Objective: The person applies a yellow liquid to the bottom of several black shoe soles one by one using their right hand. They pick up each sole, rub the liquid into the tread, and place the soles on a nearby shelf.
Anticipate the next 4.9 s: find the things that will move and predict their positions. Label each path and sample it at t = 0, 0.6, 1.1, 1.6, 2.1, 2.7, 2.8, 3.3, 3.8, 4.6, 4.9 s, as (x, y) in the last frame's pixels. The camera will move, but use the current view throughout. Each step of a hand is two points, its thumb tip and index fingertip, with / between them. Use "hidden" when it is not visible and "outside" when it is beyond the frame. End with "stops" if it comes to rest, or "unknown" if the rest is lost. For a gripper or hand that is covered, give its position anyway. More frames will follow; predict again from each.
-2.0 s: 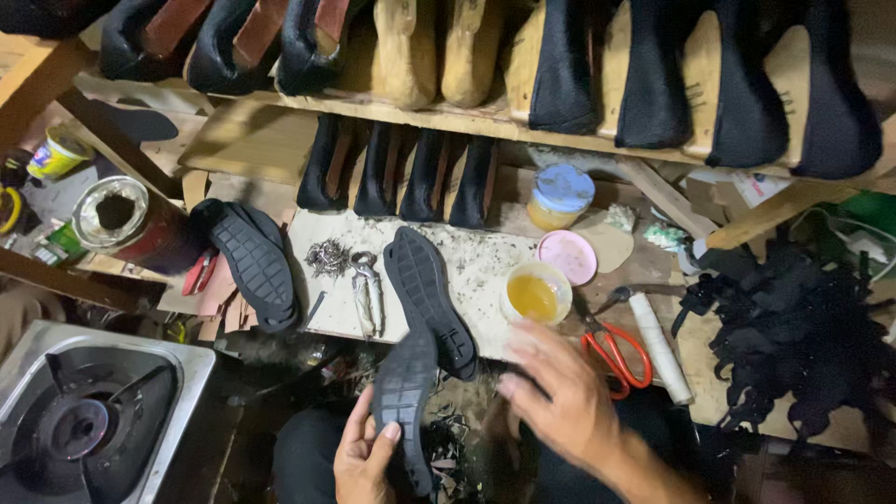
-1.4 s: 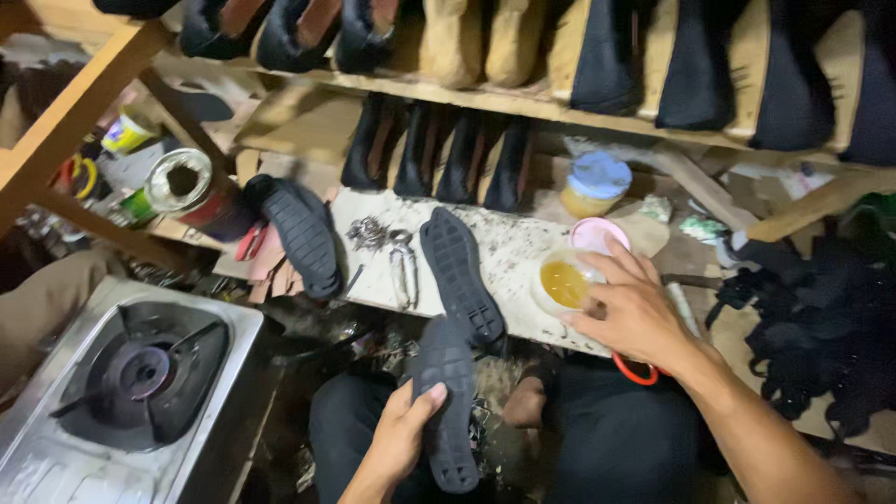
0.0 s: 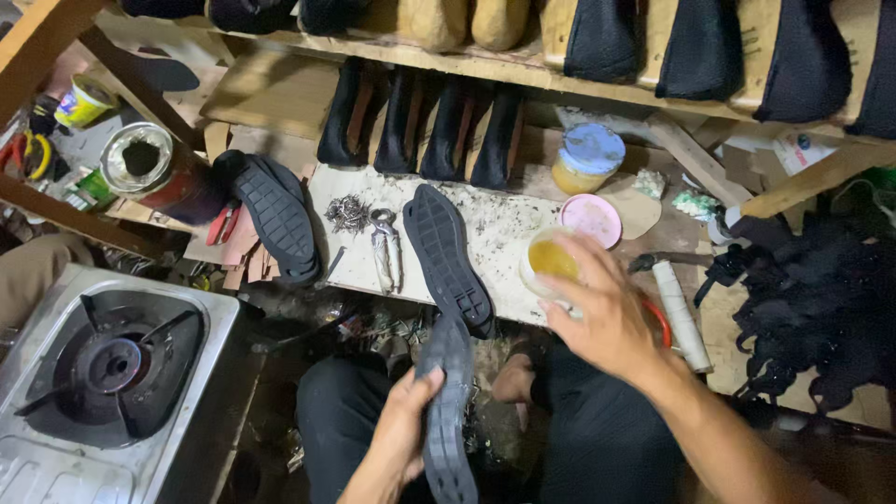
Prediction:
black rubber shoe sole: (448, 409) (447, 395) (465, 354) (465, 340) (438, 307) (514, 401) (500, 377) (469, 378) (481, 394) (484, 361) (485, 374)
left hand: (441, 371)/(454, 365) (444, 429)/(453, 384) (464, 378)/(476, 336) (463, 356)/(469, 314) (460, 340)/(448, 313) (510, 414)/(512, 353) (499, 393)/(499, 349) (465, 380)/(463, 339) (481, 385)/(490, 332) (485, 397)/(487, 331) (485, 398)/(492, 334)
right hand: (546, 306)/(533, 281) (555, 316)/(567, 311) (520, 397)/(499, 406) (530, 372)/(499, 368) (526, 380)/(509, 357) (519, 353)/(506, 304) (519, 327)/(523, 278) (556, 287)/(577, 281) (536, 352)/(505, 337) (522, 388)/(510, 352) (528, 369)/(498, 344)

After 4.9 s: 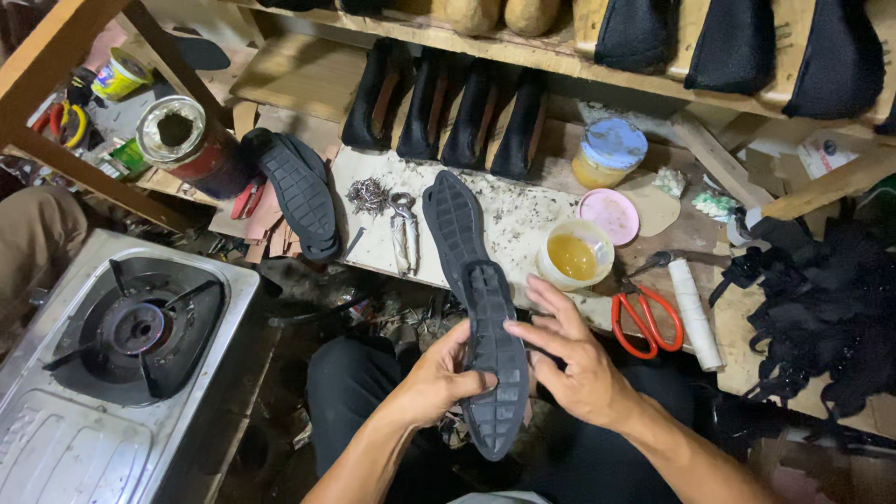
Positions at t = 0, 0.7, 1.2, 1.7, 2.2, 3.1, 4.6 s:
black rubber shoe sole: (494, 360) (474, 328) (453, 302) (461, 356) (454, 385) (466, 393) (469, 351)
left hand: (492, 383)/(503, 322) (484, 362)/(477, 290) (476, 332)/(457, 280) (444, 383)/(479, 351) (393, 342)/(467, 332) (391, 350)/(484, 323) (398, 311)/(485, 284)
right hand: (537, 358)/(509, 331) (538, 358)/(514, 345) (542, 367)/(510, 362) (534, 353)/(534, 286) (546, 298)/(561, 254) (521, 354)/(509, 325) (470, 427)/(458, 394)

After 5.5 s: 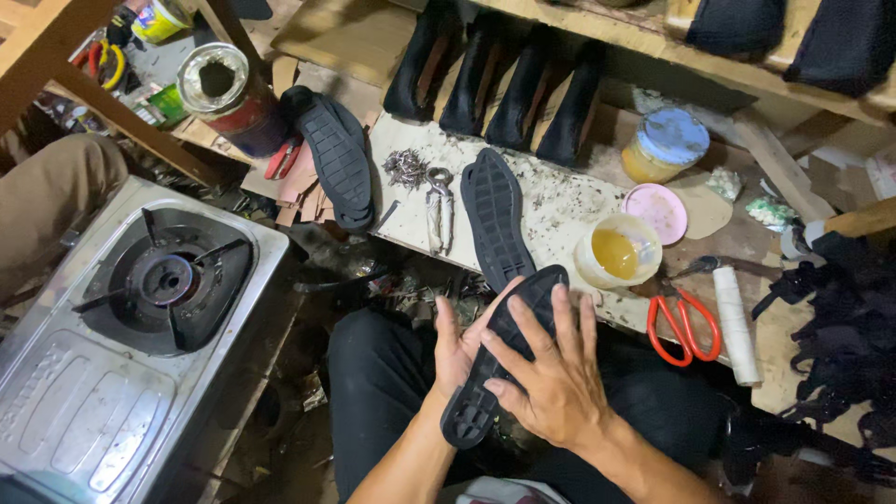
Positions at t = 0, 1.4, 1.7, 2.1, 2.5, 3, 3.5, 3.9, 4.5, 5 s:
black rubber shoe sole: (504, 354) (457, 58) (426, 57) stops
black rubber shoe sole: (497, 224) (497, 224) (497, 224) (497, 224) (498, 233) (442, 350) (472, 378) (487, 400) (484, 358) (479, 332)
left hand: (434, 297)/(526, 283) (404, 326)/(401, 347) (404, 324)/(411, 321) (410, 327)/(409, 312) (431, 326)/(429, 299) (438, 331)/(446, 328) (470, 343)/(483, 326) (489, 357)/(506, 338) (472, 314)/(484, 297) (480, 352)/(485, 326)
right hand: (498, 367)/(495, 321) (464, 100)/(491, 36) (437, 109)/(438, 52) (480, 210)/(494, 168) (503, 278)/(515, 237) (576, 288)/(602, 238) (597, 320)/(587, 312) (555, 331)/(525, 315) (530, 388)/(505, 385) (577, 291)/(591, 251)

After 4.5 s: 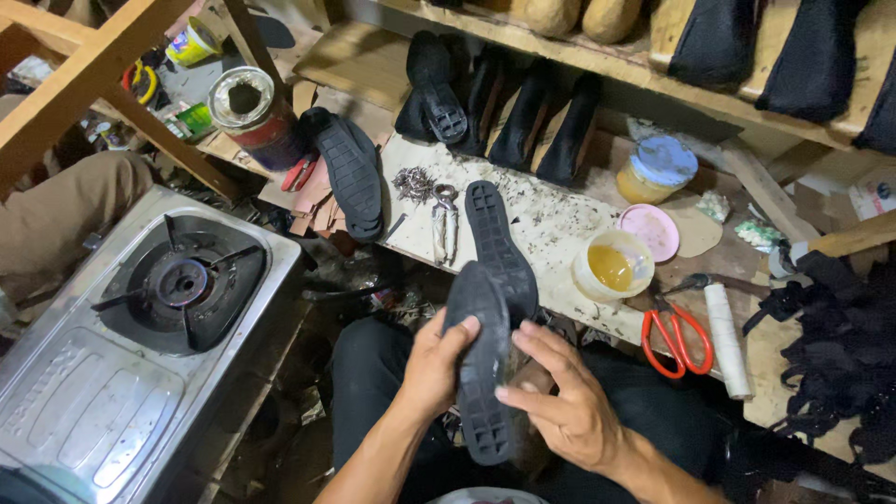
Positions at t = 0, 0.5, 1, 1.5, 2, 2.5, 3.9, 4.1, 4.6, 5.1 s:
black rubber shoe sole: (483, 361) (476, 337) (478, 332) (493, 326) (481, 310) (483, 342) (504, 387) (508, 388) (486, 369) (480, 349)
left hand: (472, 322)/(484, 307) (479, 360)/(484, 336) (478, 370)/(488, 323) (488, 364)/(506, 318) (484, 328)/(490, 292) (478, 376)/(499, 349) (508, 379)/(532, 328) (512, 381)/(534, 333) (488, 341)/(496, 312) (479, 370)/(484, 320)
right hand: (527, 395)/(503, 390) (573, 303)/(587, 265) (590, 321)/(590, 314) (544, 390)/(519, 391) (541, 379)/(514, 375) (571, 353)/(585, 285) (578, 337)/(553, 309) (569, 350)/(543, 318) (556, 361)/(537, 360) (594, 302)/(610, 276)

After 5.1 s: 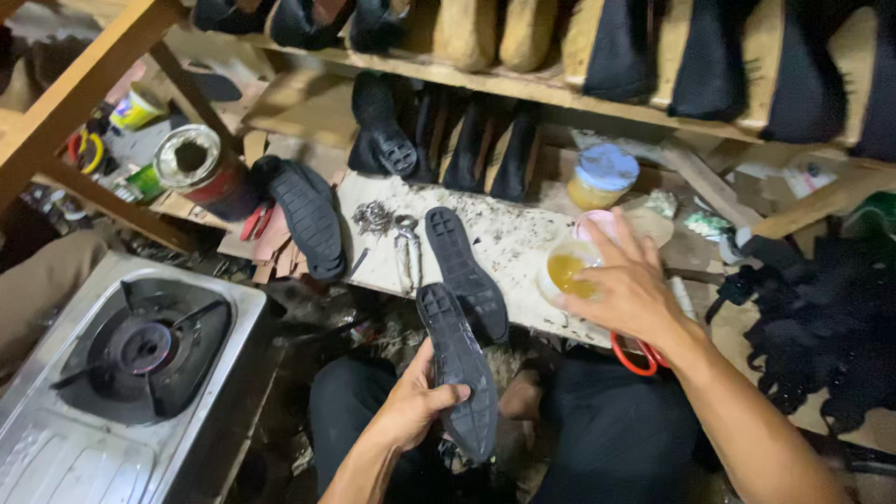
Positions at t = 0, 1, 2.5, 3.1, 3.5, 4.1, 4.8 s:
black rubber shoe sole: (459, 371) (475, 355) (454, 417) (455, 406) (464, 405) stops
left hand: (461, 393)/(461, 342) (477, 387)/(484, 320) (402, 368)/(476, 346) (385, 366)/(471, 333) (395, 362)/(478, 335) (398, 350)/(470, 326) (373, 370)/(465, 336)
right hand: (563, 309)/(576, 281) (532, 375)/(498, 361) (540, 312)/(546, 271) (562, 346)/(556, 333) (485, 416)/(475, 381) (477, 419)/(488, 377) (572, 300)/(573, 300)

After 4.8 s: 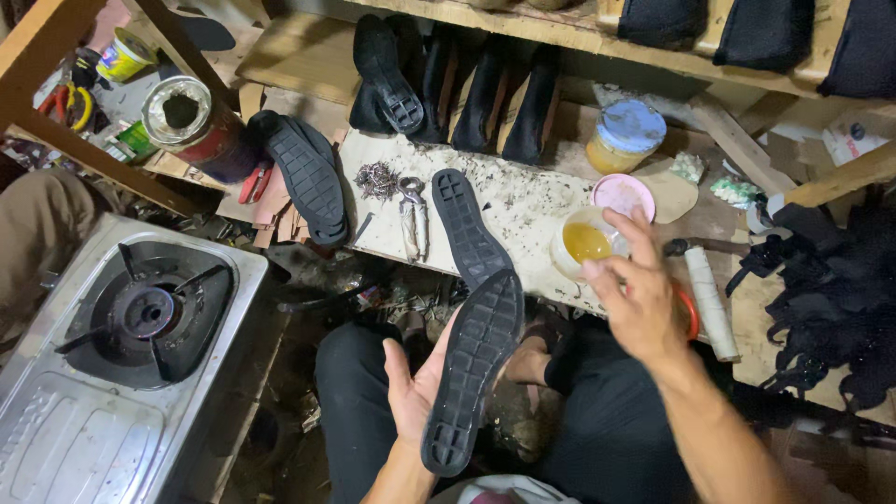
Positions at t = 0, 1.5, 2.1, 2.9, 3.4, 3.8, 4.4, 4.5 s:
black rubber shoe sole: (473, 371) (441, 311) (476, 89) (441, 88) stops
black rubber shoe sole: (472, 235) (472, 235) (472, 235) (468, 236) (478, 259) (429, 370) (458, 367) (469, 375)
left hand: (379, 339)/(474, 306) (370, 331)/(400, 261) (363, 344)/(366, 309) (389, 340)/(390, 312) (417, 329)/(431, 313) (390, 358)/(452, 346) (459, 350)/(469, 338) (470, 349)/(482, 334)
right hand: (587, 271)/(587, 271) (478, 396)/(491, 328) (494, 138)/(511, 93) (476, 287)/(481, 247) (486, 292)/(493, 247) (556, 289)/(572, 252) (588, 293)/(600, 290) (582, 316)/(577, 310)

